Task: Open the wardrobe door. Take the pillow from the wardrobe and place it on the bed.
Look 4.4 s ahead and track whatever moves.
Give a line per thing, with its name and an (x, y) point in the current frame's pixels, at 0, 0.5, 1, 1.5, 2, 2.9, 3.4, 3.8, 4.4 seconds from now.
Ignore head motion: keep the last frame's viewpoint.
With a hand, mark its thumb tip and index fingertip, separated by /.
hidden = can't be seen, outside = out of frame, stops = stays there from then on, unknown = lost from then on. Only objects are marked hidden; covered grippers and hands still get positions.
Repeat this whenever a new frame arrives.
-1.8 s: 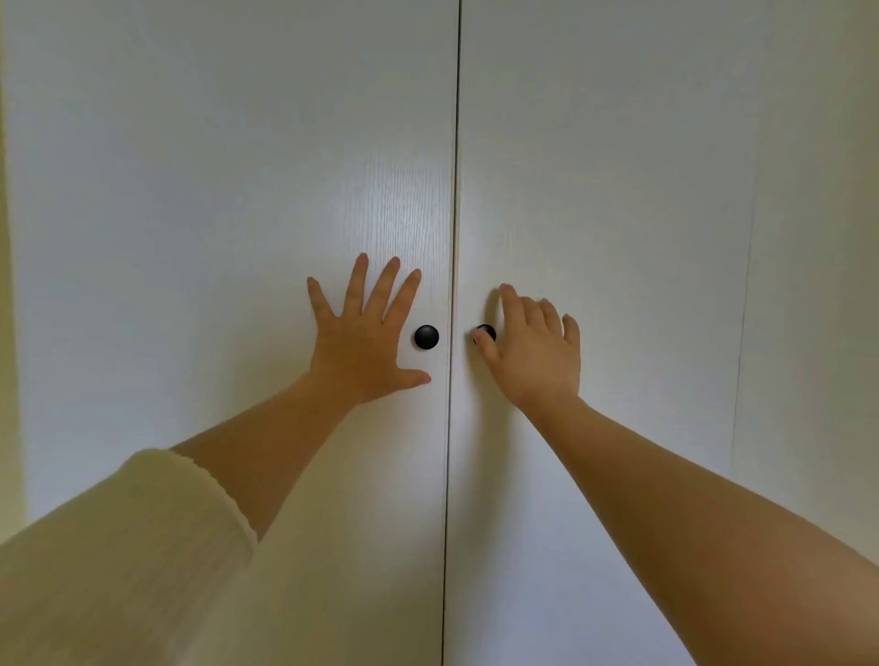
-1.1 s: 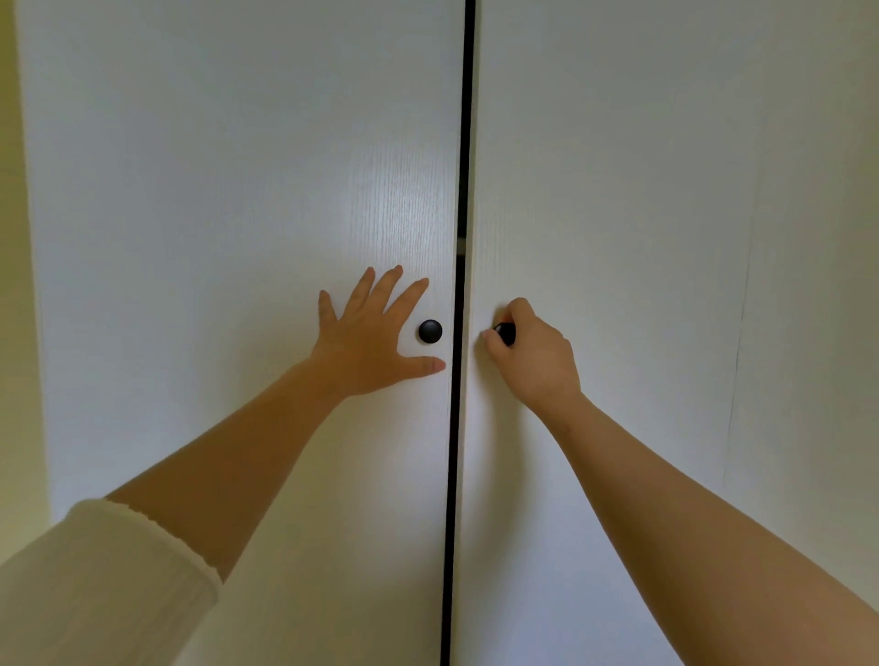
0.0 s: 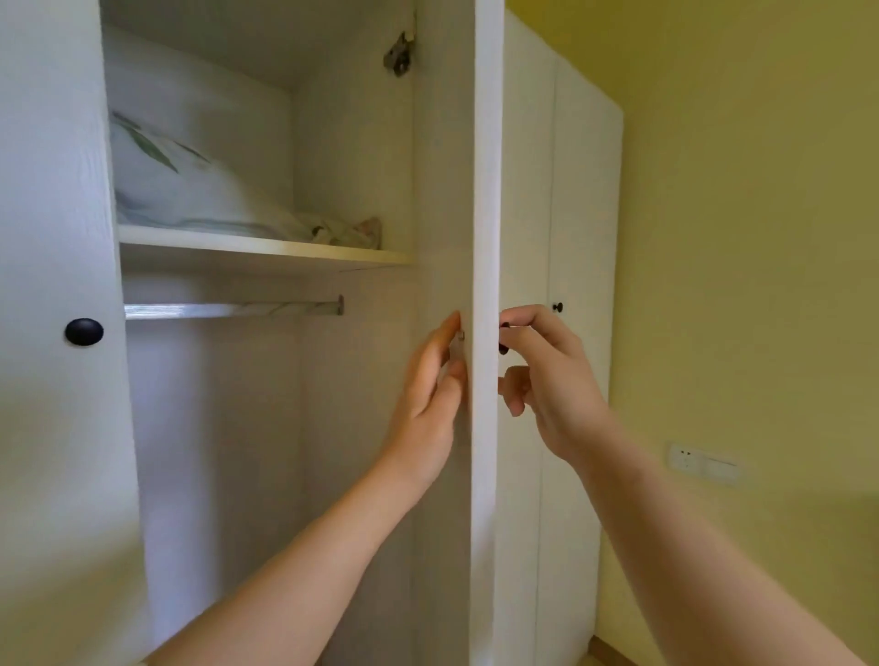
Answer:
white wardrobe door with knob on its left edge: (457, 330) (536, 340) (557, 325) stops
white wardrobe door with knob on its right edge: (58, 343) (58, 343) (58, 343) (58, 343) (58, 343) outside hidden hidden hidden
left hand: (465, 351)/(468, 308) (604, 375)/(587, 320) (569, 371)/(569, 336) (218, 350)/(224, 325) (81, 362)/(68, 310) outside unknown
right hand: (499, 332)/(486, 330) (647, 362)/(626, 341) (615, 367)/(615, 339) (335, 366)/(326, 354) (206, 365)/(196, 353) (21, 332)/outside unknown

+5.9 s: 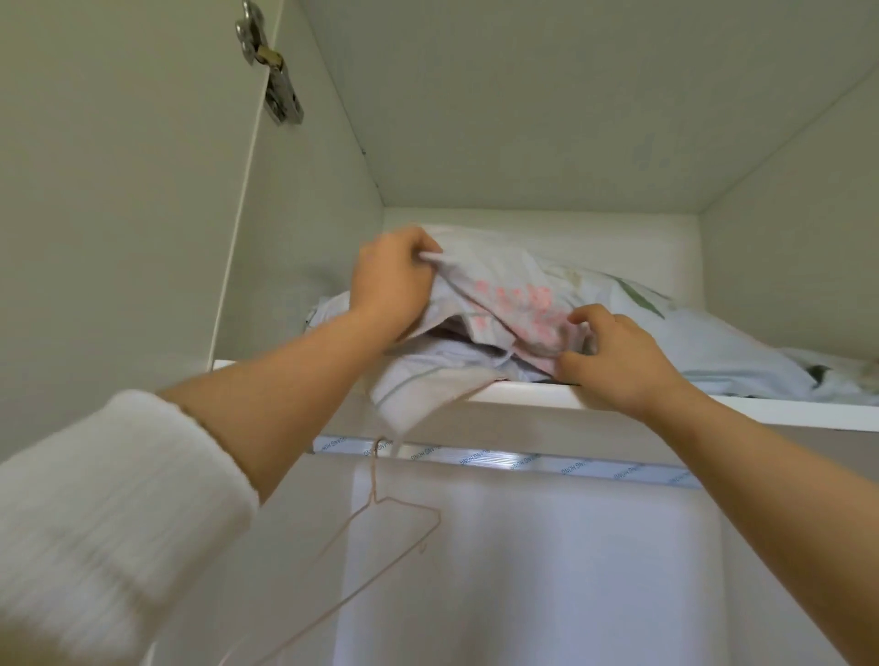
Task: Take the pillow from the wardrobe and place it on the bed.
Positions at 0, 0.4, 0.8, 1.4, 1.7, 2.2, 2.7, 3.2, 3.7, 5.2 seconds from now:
floral pillow: (563, 316) (549, 315) (558, 327) (660, 285) (722, 347) (728, 394) (689, 419) (729, 487) (682, 511) (744, 515)
left hand: (420, 259)/(434, 241) (520, 332)/(533, 321) (476, 331)/(472, 319) (570, 290)/(595, 183) (656, 317)/(622, 290) (677, 453)/(673, 401) (653, 298)/(568, 273) (592, 316)/(560, 333) (671, 306)/(572, 266) (591, 297)/(508, 269)
right hand: (558, 353)/(563, 314) (580, 343)/(572, 266) (498, 333)/(523, 298) (781, 265)/(801, 265) (772, 235)/(748, 239) (752, 301)/(760, 344) (772, 328)/(814, 402) (801, 334)/(856, 388) (759, 325)/(780, 312) (828, 350)/(852, 305)

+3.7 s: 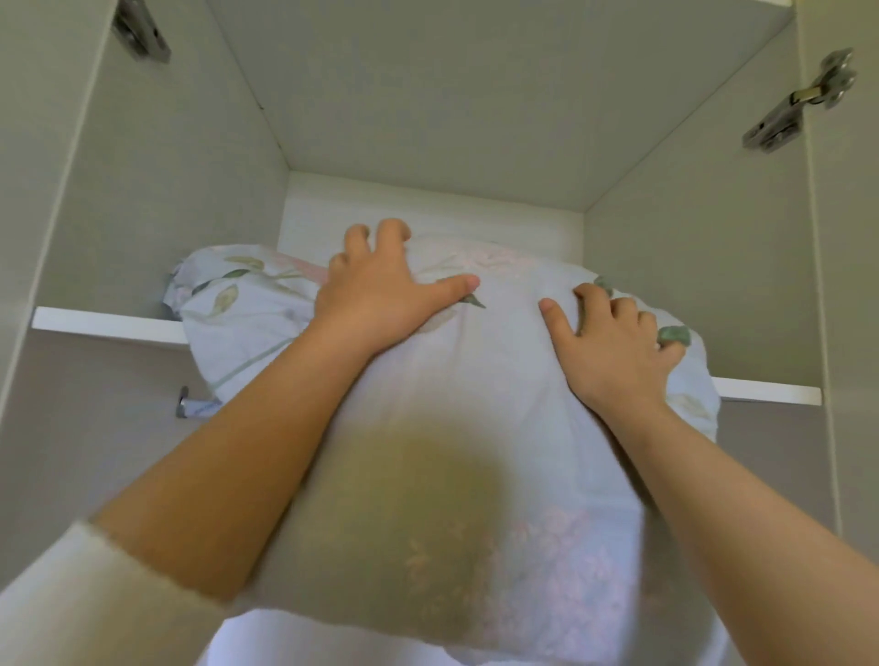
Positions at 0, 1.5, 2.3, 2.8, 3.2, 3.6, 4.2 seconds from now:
floral pillow: (474, 446) (501, 442) (518, 523) outside outside outside hidden
left hand: (477, 276)/(411, 238) (413, 264)/(364, 237) (429, 337)/(418, 317) (416, 548)/(412, 483) outside/(351, 648) outside outside
right hand: (551, 298)/(577, 291) (578, 317)/(614, 286) (583, 342)/(623, 261) (511, 485)/(511, 369) (409, 613)/(413, 584) outside outside

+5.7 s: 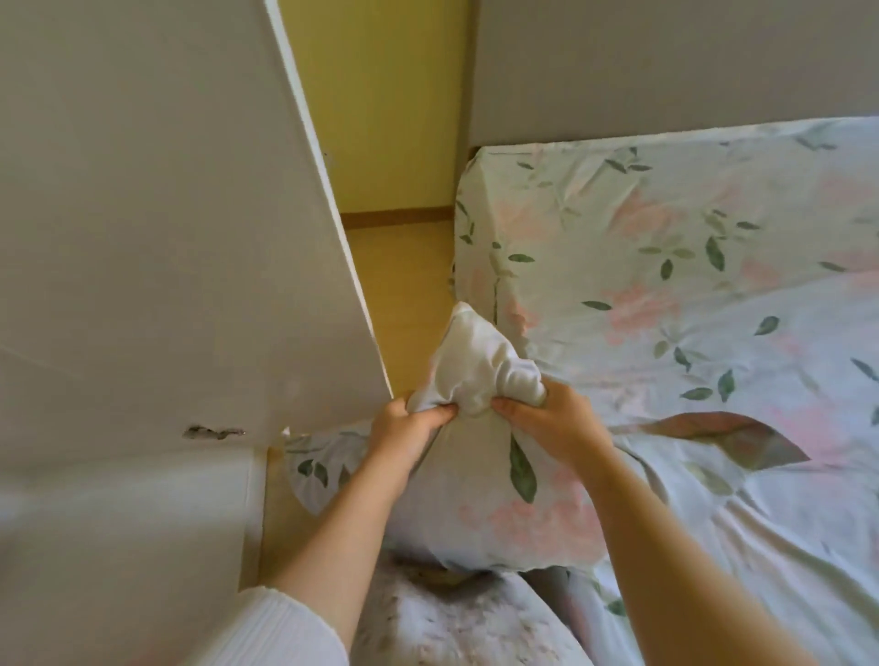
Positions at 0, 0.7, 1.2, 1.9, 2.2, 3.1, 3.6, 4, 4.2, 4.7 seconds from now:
floral pillow: (481, 481) (624, 345) (614, 247) (610, 219) (603, 210) (583, 262) (575, 273) (579, 256) (588, 230) (612, 206)
left hand: (462, 405)/(450, 399) (676, 196)/(678, 179) (687, 75)/(678, 59) (675, 55)/(674, 46) (663, 66)/(663, 54) (579, 205)/(585, 186) (584, 208)/(574, 201) (604, 170)/(593, 176) (628, 128)/(618, 132) (623, 120)/(619, 115)
right hand: (493, 397)/(507, 394) (737, 186)/(739, 199) (726, 64)/(731, 89) (718, 50)/(728, 74) (711, 56)/(729, 72) (597, 241)/(616, 272) (592, 259)/(594, 276) (611, 243)/(607, 244) (640, 207)/(634, 202) (647, 164)/(665, 173)

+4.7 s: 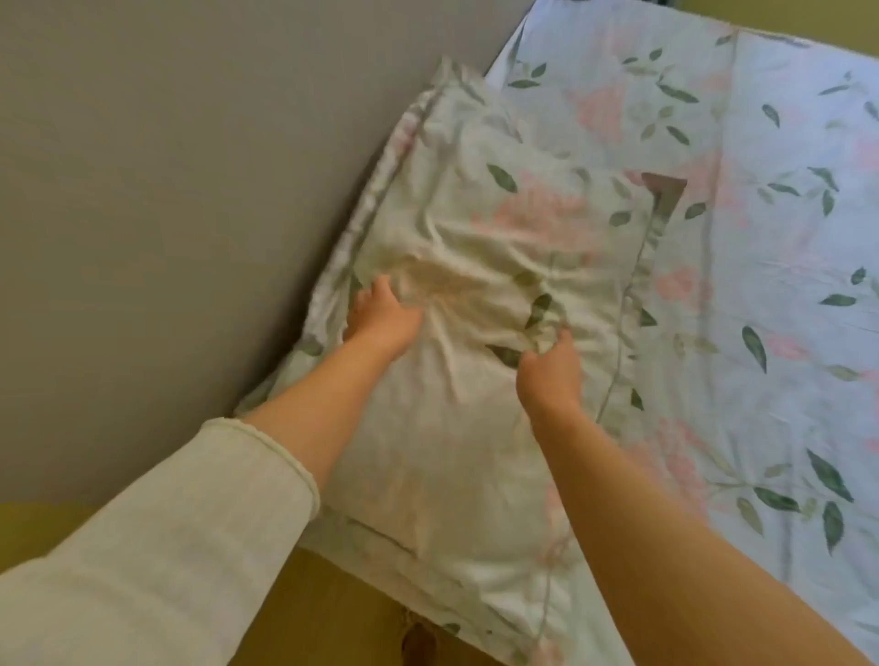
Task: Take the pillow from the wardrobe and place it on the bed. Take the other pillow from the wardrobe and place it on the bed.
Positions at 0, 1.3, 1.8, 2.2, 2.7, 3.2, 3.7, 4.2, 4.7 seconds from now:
floral pillow: (467, 350) (456, 377) (469, 377) stops
left hand: (416, 302)/(388, 282) (352, 481)/(344, 446) (547, 553)/(530, 530) outside/(640, 648) outside outside outside unknown
right hand: (535, 354)/(553, 330) (511, 560)/(528, 538) (648, 574)/(633, 549) outside/(723, 650) outside outside outside unknown

